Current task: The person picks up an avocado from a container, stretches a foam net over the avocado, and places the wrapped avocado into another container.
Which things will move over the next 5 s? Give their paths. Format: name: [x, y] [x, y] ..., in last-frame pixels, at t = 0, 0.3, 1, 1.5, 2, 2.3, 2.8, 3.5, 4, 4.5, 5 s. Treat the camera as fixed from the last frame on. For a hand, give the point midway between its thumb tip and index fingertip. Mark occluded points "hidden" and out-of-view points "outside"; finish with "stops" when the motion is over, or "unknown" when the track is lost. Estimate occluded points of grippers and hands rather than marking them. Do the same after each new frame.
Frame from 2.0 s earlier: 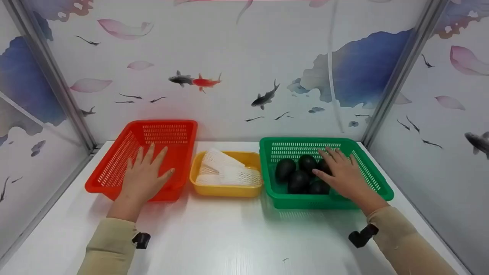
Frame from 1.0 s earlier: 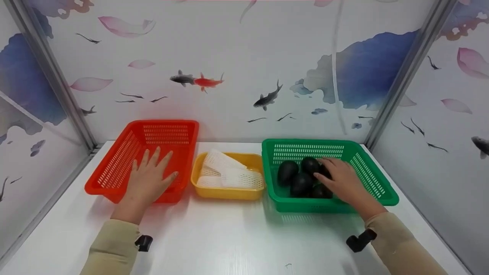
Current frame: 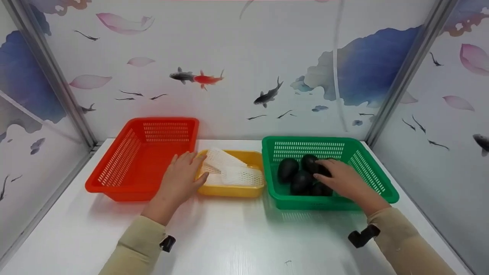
dark avocado: [322, 189] [322, 189] [322, 189] [321, 187] [322, 186] [321, 184] [315, 171] [291, 173] [280, 175] [274, 180] [261, 184]
left hand: [211, 166] [228, 173] [267, 185] [280, 189] [284, 187] [286, 185] [286, 181] [288, 172] [284, 169] [280, 175] [263, 182]
right hand: [317, 169] [320, 173] [319, 184] [318, 188] [317, 188] [316, 184] [312, 171] [289, 175] [276, 176] [268, 181] [265, 183]

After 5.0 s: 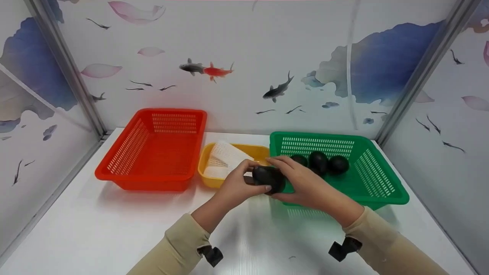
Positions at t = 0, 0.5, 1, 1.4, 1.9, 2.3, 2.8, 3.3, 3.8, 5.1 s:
dark avocado: [268, 179] [259, 182] [248, 192] [242, 198] [241, 203] stops
left hand: [270, 177] [258, 179] [248, 194] [244, 194] [239, 200] [237, 199] [239, 201] [237, 195] [242, 180] [239, 165]
right hand: [272, 179] [269, 184] [256, 196] [250, 201] [250, 204] [248, 205] [248, 205] [248, 201] [247, 197] [259, 175]

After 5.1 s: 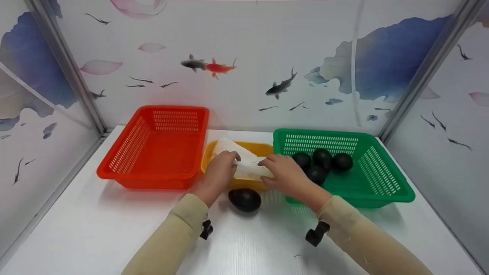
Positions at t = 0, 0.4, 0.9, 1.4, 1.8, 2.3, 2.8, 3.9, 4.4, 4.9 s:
dark avocado: [244, 200] [244, 200] [244, 200] [244, 200] [244, 200] [244, 200] [244, 200] [245, 202] [250, 198] [266, 185]
white foam net sleeve: [251, 168] [251, 164] [250, 169] [246, 173] [248, 179] [243, 182] [233, 184] [228, 184] stops
left hand: [243, 163] [239, 158] [236, 164] [241, 175] [247, 179] [241, 180] [228, 187] [223, 186] stops
right hand: [263, 173] [264, 165] [259, 172] [254, 177] [251, 179] [251, 184] [256, 190] [250, 202] [256, 199] [273, 187]

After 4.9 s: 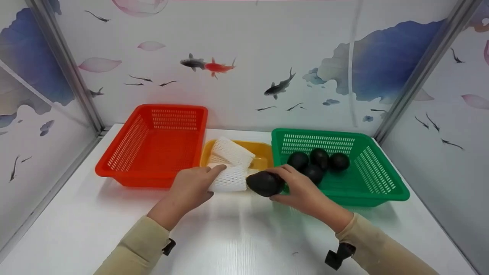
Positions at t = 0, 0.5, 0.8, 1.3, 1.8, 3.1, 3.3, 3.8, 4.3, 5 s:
dark avocado: [265, 183] [268, 182] [264, 184] [256, 185] [255, 184] [248, 185] stops
white foam net sleeve: [228, 180] [233, 181] [237, 183] [243, 185] [247, 185] [244, 186] [245, 186] [245, 183] [243, 183] [248, 182]
left hand: [224, 182] [230, 184] [236, 185] [241, 187] [245, 186] [244, 183] [245, 183] [246, 181] [245, 181] [250, 180]

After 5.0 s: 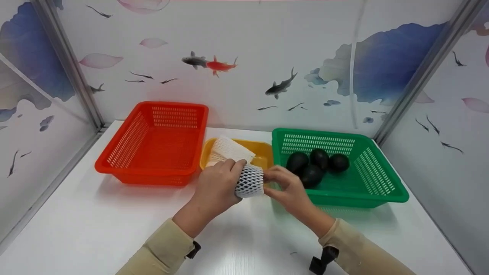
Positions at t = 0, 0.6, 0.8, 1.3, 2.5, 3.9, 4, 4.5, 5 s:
dark avocado: [248, 181] [251, 183] [251, 182] [256, 177] [256, 172] [243, 163] [241, 161] [218, 152] [202, 143]
white foam net sleeve: [248, 181] [252, 183] [251, 182] [251, 176] [256, 166] [243, 157] [241, 156] [218, 146] [204, 138]
left hand: [250, 179] [255, 181] [256, 181] [250, 172] [259, 166] [245, 157] [242, 156] [222, 149] [206, 140]
right hand: [263, 183] [263, 180] [265, 181] [273, 178] [260, 177] [262, 171] [259, 171] [235, 165] [214, 173]

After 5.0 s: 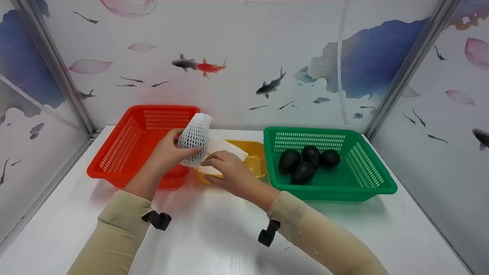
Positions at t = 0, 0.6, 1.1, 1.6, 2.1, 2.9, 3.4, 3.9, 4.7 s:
dark avocado: [193, 144] [183, 139] [176, 137] [176, 141] [175, 150] [177, 162] [178, 159] [178, 158] hidden
white foam net sleeve: [195, 139] [185, 135] [178, 134] [177, 137] [176, 146] [178, 159] [180, 156] [179, 156] hidden
red plastic basket: [149, 145] [149, 145] [150, 149] [150, 155] [146, 164] [145, 166] [147, 163] stops
left hand: [197, 141] [188, 136] [183, 136] [183, 139] [184, 147] [186, 156] [186, 154] [184, 148] [217, 138]
right hand: [207, 173] [183, 182] [179, 185] [183, 198] [185, 207] [184, 210] [182, 206] [191, 199] [248, 174]

